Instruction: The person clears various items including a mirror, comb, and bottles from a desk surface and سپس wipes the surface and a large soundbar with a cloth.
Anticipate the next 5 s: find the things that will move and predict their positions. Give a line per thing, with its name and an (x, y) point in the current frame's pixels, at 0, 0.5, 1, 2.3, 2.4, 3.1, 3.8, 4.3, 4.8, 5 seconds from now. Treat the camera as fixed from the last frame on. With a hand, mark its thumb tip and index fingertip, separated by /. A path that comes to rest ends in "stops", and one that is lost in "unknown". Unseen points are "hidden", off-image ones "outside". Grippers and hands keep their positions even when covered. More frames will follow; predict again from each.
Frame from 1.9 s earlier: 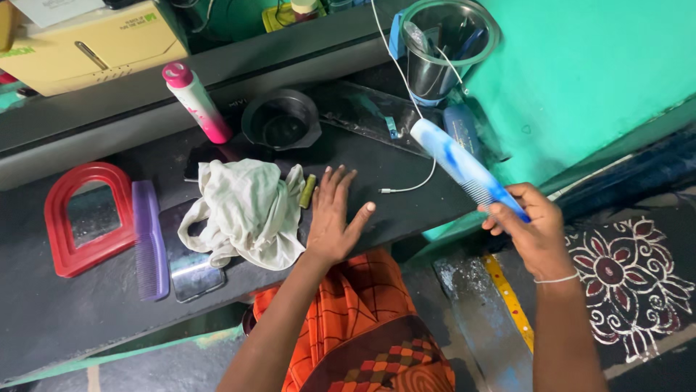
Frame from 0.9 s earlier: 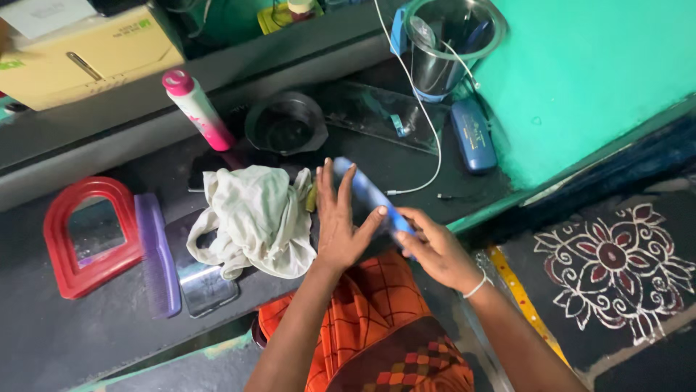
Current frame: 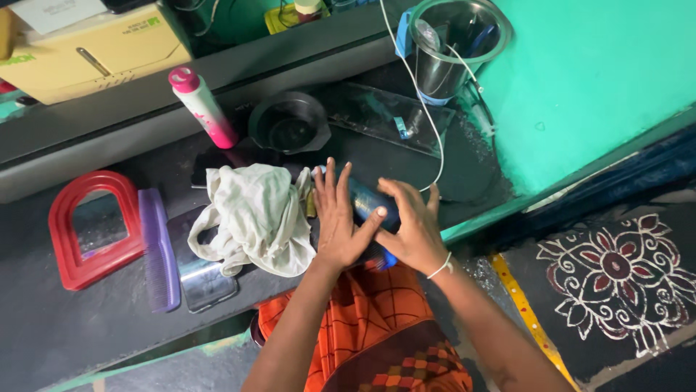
steel jar with blue handle: (452, 46) (453, 38) (457, 53) (345, 124) stops
clear plastic syringe: hidden hidden hidden hidden hidden (473, 184) (473, 184) (473, 184) (464, 153) (481, 153)
clear plastic syringe: hidden hidden hidden hidden hidden (462, 133) (450, 148) stops
left hand: (386, 212)/(346, 165) (382, 208)/(346, 164) (390, 215)/(365, 180) (365, 193)/(308, 160) stops
right hand: (378, 225)/(390, 181) (451, 83)/(478, 51) (458, 111)/(484, 98) (449, 100)/(452, 87) (449, 97)/(454, 84) (474, 153)/(472, 148) (454, 130)/(461, 114) (463, 162)/(472, 138) (451, 135)/(466, 111) (462, 141)/(470, 113)

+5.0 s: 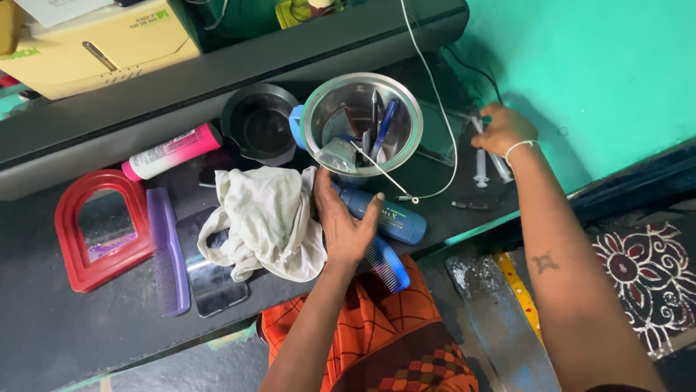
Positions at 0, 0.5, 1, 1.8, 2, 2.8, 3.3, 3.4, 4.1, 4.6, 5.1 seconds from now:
steel jar with blue handle: (361, 125) (361, 125) (361, 125) (361, 125) (361, 125) (364, 125) (281, 193) (272, 214) (225, 199) stops
white cloth: (268, 222) (268, 222) (268, 222) (268, 222) (268, 222) (272, 215) outside outside (451, 213) (534, 175) (545, 171)
clear plastic syringe: (495, 156) (510, 143) (446, 72) (368, 100) (365, 110) hidden hidden hidden hidden hidden hidden
clear plastic syringe: (481, 160) (496, 136) (401, 65) (346, 111) (238, 183) stops
white charging cable: (445, 114) (445, 114) (445, 114) (445, 114) (445, 114) (445, 114) (445, 114) (445, 114) (445, 114) (445, 114) (482, 105)
black cable: (493, 85) (493, 85) (493, 85) (493, 85) (493, 85) (493, 85) (493, 85) (493, 85) (493, 85) (493, 85) (534, 98)
left hand: (380, 198)/(325, 163) (379, 197)/(323, 164) (378, 196)/(322, 164) (375, 196)/(321, 165) (371, 196)/(314, 167) (262, 227)/(243, 196) outside outside (439, 276)/(402, 198) (484, 205)/(474, 171) (490, 204)/(495, 192)
right hand: (476, 143)/(485, 114) (498, 111)/(495, 100) outside (385, 83)/(378, 59) (422, 96)/(431, 68) (376, 172)/(401, 140) (317, 235)/(334, 197) (308, 252)/(323, 214) (444, 241)/(437, 169) (522, 176)/(551, 150) (523, 173)/(554, 147)

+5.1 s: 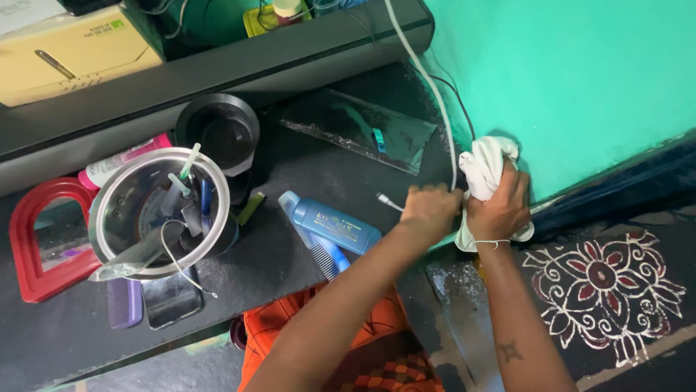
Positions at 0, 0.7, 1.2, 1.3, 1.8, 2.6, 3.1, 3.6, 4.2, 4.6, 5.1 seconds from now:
white cloth: (490, 183) (461, 175) (454, 173) stops
white charging cable: (445, 114) (334, 128) (318, 142) stops
black cable: (465, 114) (358, 98) (50, 135) (10, 214) (484, 199) (360, 248) (302, 186) (316, 199) (373, 281) (354, 267) (360, 274)
left hand: (449, 213)/(454, 201) (296, 168)/(304, 176) outside outside (342, 319)/(363, 317) (328, 236)/(372, 253) (329, 215)/(318, 172) (279, 210)/(317, 179) (362, 285)/(390, 299) (316, 244)/(343, 277) (320, 254)/(353, 293)
right hand: (478, 183)/(504, 158) (429, 173)/(450, 123) (396, 196)/(390, 188) (395, 208)/(395, 205) (569, 143)/(560, 135) (416, 204)/(417, 205) (374, 282)/(369, 282) (350, 257)/(342, 257) (391, 265)/(387, 258) (353, 261)/(345, 260) (369, 242)/(363, 237)

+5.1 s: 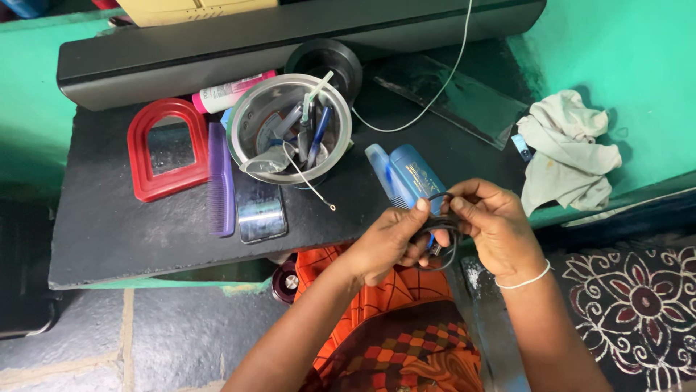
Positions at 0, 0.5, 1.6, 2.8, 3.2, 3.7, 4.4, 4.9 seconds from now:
black cable: (440, 231) (412, 228) (277, 141) (277, 141) (277, 141) (277, 141) hidden hidden
clear plastic bag with black item: (452, 99) (452, 99) (452, 99) (540, 72) (508, 51) (297, 117) (292, 130) (292, 130)
small shiny blue packet: (521, 146) (521, 146) (521, 146) (521, 146) (521, 146) (521, 146) (521, 146) (497, 154)
left hand: (420, 196)/(440, 242) (392, 170)/(404, 196) (369, 195)/(358, 177) (375, 172)/(359, 151) (376, 170)/(361, 151) (374, 186)/(360, 160) stops
right hand: (459, 200)/(453, 195) (419, 249)/(413, 231) (402, 115)/(403, 102) (565, 98)/(593, 75) (539, 41)/(559, 22) (318, 111)/(315, 108) (531, 149)/(539, 137) (505, 154)/(506, 142)

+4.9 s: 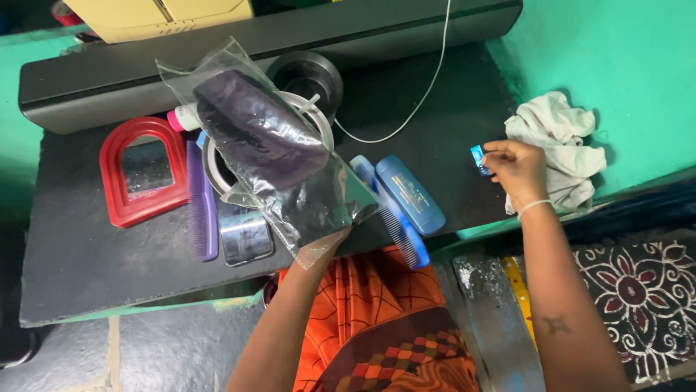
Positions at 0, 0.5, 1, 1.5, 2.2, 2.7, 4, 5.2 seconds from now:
white cloth: (558, 147) (558, 147) (558, 147) (558, 147) (558, 147) (558, 147) (467, 92) (436, 15)
white charging cable: (426, 94) (426, 94) (426, 94) (426, 94) (426, 94) (426, 94) (440, 18) (442, 46)
small shiny blue packet: (480, 159) (442, 160) (202, 151) (199, 172) (208, 175) (214, 177) hidden hidden
left hand: (358, 193)/(342, 170) (362, 188)/(339, 166) (368, 203)/(351, 187) (356, 204)/(350, 187) (358, 212)/(348, 185) (364, 208)/(345, 178) (372, 150)/(363, 139) (387, 141)/(368, 140)
right hand: (487, 159)/(487, 147) (444, 160)/(443, 132) (209, 147)/(190, 133) (207, 161)/(193, 157) (204, 163)/(210, 161) (343, 147)/(340, 108) (460, 107)/(458, 80) (445, 20)/outside

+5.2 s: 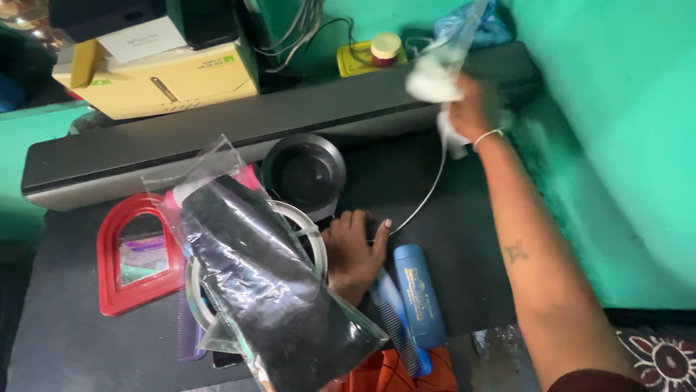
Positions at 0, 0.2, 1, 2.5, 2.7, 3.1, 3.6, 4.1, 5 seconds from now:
blue bottle: (420, 295) (420, 295) (420, 295) (420, 295) (420, 295) (420, 295) (420, 295) (420, 295) (610, 291)
white cloth: (440, 93) (439, 114) (527, 154) (502, 218) (412, 222) (518, 230) (574, 273) (586, 271) (515, 270)
white charging cable: (438, 174) (454, 171) (405, 133) (420, 138) (420, 139) (423, 139) (430, 151) (441, 171) (441, 171)
left hand: (388, 226)/(369, 222) (396, 234)/(370, 228) (370, 217)/(364, 218) (369, 218)/(361, 219) (370, 218)/(362, 220) (371, 218)/(363, 219) (374, 223)/(362, 212) (400, 284)/(387, 259) (581, 286)/(637, 273)
right hand: (451, 96)/(445, 72) (458, 126)/(455, 92) (504, 163)/(521, 133) (479, 234)/(490, 203) (436, 224)/(437, 190) (495, 242)/(508, 216) (548, 291)/(578, 266) (562, 274)/(593, 253) (469, 282)/(492, 251)

